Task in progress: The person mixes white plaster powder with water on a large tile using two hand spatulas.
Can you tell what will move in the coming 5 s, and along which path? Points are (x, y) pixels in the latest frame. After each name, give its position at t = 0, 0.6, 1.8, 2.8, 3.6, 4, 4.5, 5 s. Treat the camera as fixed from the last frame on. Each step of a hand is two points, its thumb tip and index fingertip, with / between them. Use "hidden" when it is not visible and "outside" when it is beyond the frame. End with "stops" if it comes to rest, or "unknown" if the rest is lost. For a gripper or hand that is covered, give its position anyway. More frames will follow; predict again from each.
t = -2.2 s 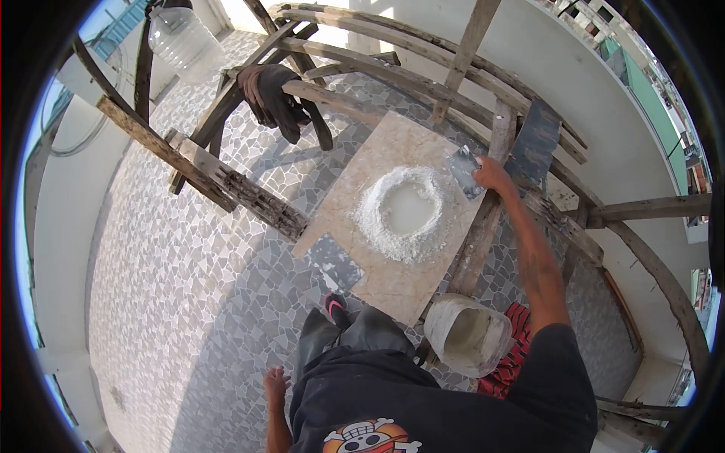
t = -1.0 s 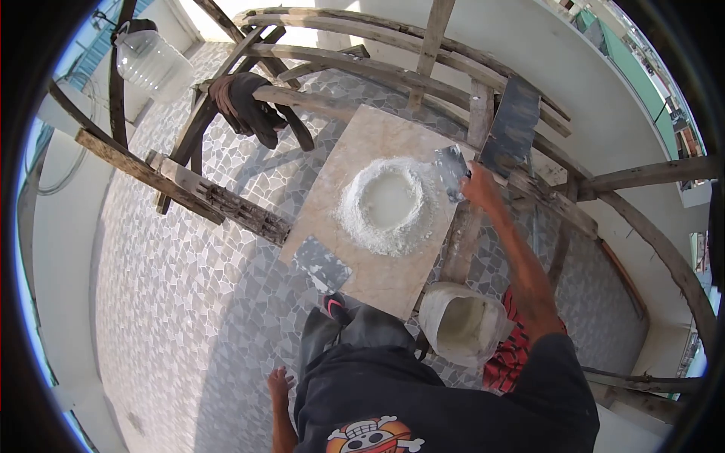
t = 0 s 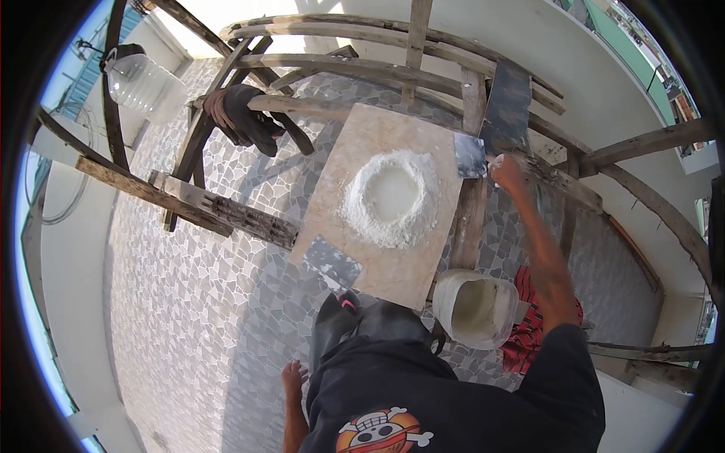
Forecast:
left hand: (295, 361)/(298, 360) (237, 252)/(236, 242) (281, 201)/(275, 195) (287, 209)/(274, 190) (283, 206)/(274, 192) (283, 206)/(275, 195) stops
right hand: (491, 164)/(499, 161) (521, 322)/(534, 309) (470, 352)/(483, 345) stops

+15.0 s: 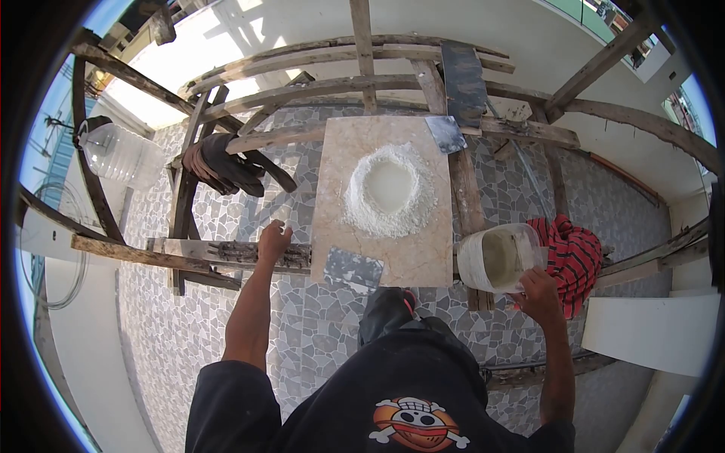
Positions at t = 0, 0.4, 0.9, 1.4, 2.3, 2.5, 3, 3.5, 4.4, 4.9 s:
cut-open translucent plastic water container: (500, 258) (499, 258) (499, 258) (495, 254) (480, 230) (472, 225) (453, 214) (440, 210) (435, 209) (434, 209)
right hand: (515, 296)/(524, 287) (514, 296)/(524, 287) (515, 296)/(523, 288) (521, 290)/(522, 287) (509, 250)/(512, 248) (497, 244)/(506, 239) (474, 228)/(485, 217) (458, 219)/(472, 207) (449, 216)/(462, 202) unknown

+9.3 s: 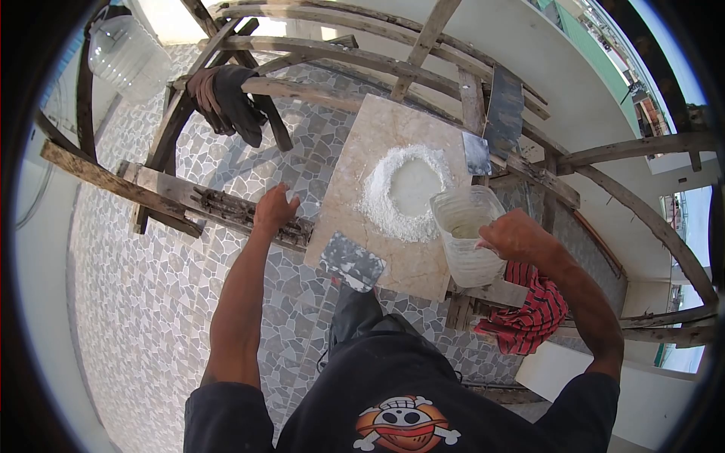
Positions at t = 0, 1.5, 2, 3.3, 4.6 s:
shiny metal hand spatula: (477, 154) (477, 154) (477, 154) (477, 154) (468, 192)
cut-open translucent plastic water container: (469, 234) (541, 148) (535, 93) (525, 94) (525, 94)
left hand: (297, 199)/(287, 188) (296, 200)/(288, 186) (294, 200)/(286, 185) (296, 237)/(290, 222) (351, 283)/(345, 284)
right hand: (480, 248)/(495, 238) (558, 136)/(565, 140) (545, 83)/(551, 87) (492, 151)/(498, 162) (466, 191)/(466, 187)

